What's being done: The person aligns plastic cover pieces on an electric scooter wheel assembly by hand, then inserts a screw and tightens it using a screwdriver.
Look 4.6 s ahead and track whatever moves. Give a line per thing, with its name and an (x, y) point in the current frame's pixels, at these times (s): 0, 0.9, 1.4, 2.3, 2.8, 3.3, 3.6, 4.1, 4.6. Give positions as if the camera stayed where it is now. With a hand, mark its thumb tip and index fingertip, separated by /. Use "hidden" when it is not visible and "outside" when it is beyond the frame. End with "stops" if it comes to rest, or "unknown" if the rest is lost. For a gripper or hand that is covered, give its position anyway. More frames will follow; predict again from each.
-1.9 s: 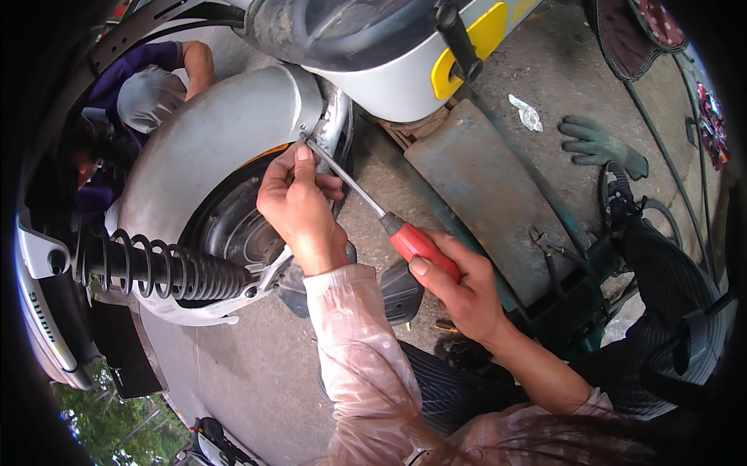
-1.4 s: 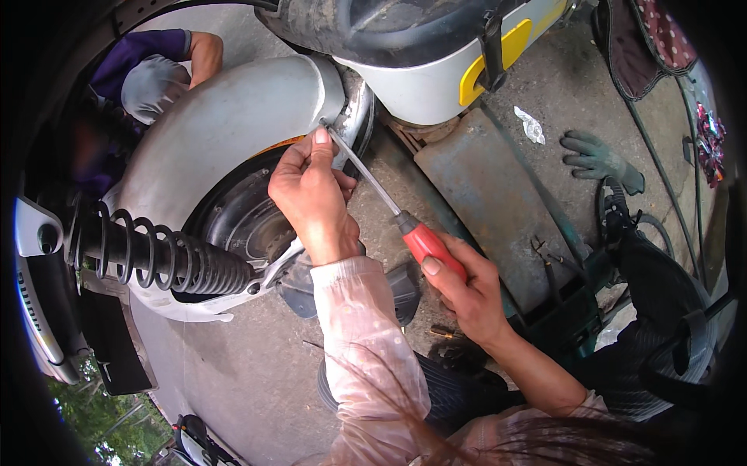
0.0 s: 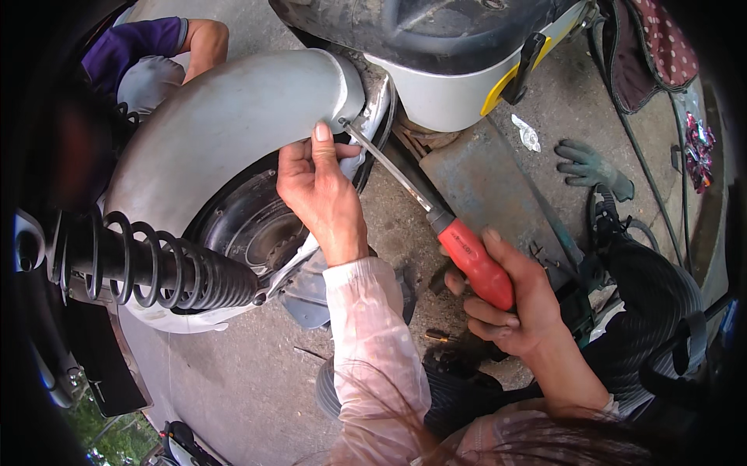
left hand: (319, 120)/(328, 125) (330, 116)/(335, 118) (330, 114)/(336, 116) (329, 116)/(334, 114) (335, 114)/(339, 118) (333, 118)/(340, 122) (332, 117)/(343, 119) (329, 111)/(339, 111) (329, 115)/(343, 116)
right hand: (491, 235)/(451, 259) (471, 267)/(474, 250) (487, 256)/(500, 223) (485, 260)/(481, 233) (460, 267)/(456, 242) (450, 257)/(456, 231) (448, 264)/(468, 227) (484, 227)/(463, 241) (481, 241)/(474, 203)

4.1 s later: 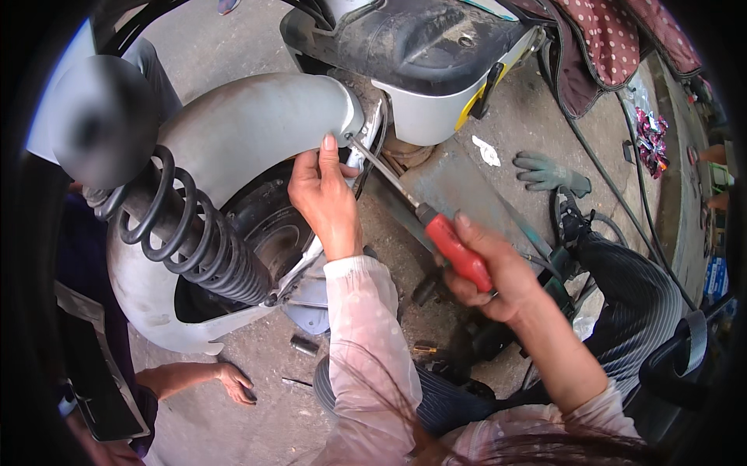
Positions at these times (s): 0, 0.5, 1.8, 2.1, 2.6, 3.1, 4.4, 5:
red-handled screwdriver: (426, 214) (434, 206) (437, 205) (428, 209) (424, 204) (421, 219) (423, 199) (425, 205)
small metal screw: (349, 136) (349, 142) (351, 141) (347, 143) (346, 144) (347, 144) (368, 149) (370, 162)
left hand: (329, 135)/(334, 136) (329, 138)/(337, 141) (329, 136)/(339, 143) (328, 138)/(338, 143) (324, 138)/(331, 143) (328, 140)/(338, 144) (311, 143)/(326, 150) (317, 135)/(329, 140)
right hand: (464, 215)/(445, 235) (464, 223)/(453, 199) (463, 246)/(452, 196) (449, 227)/(428, 209) (451, 247)/(445, 200) (460, 220)/(441, 241) (432, 238)/(430, 218) (446, 242)/(441, 237)

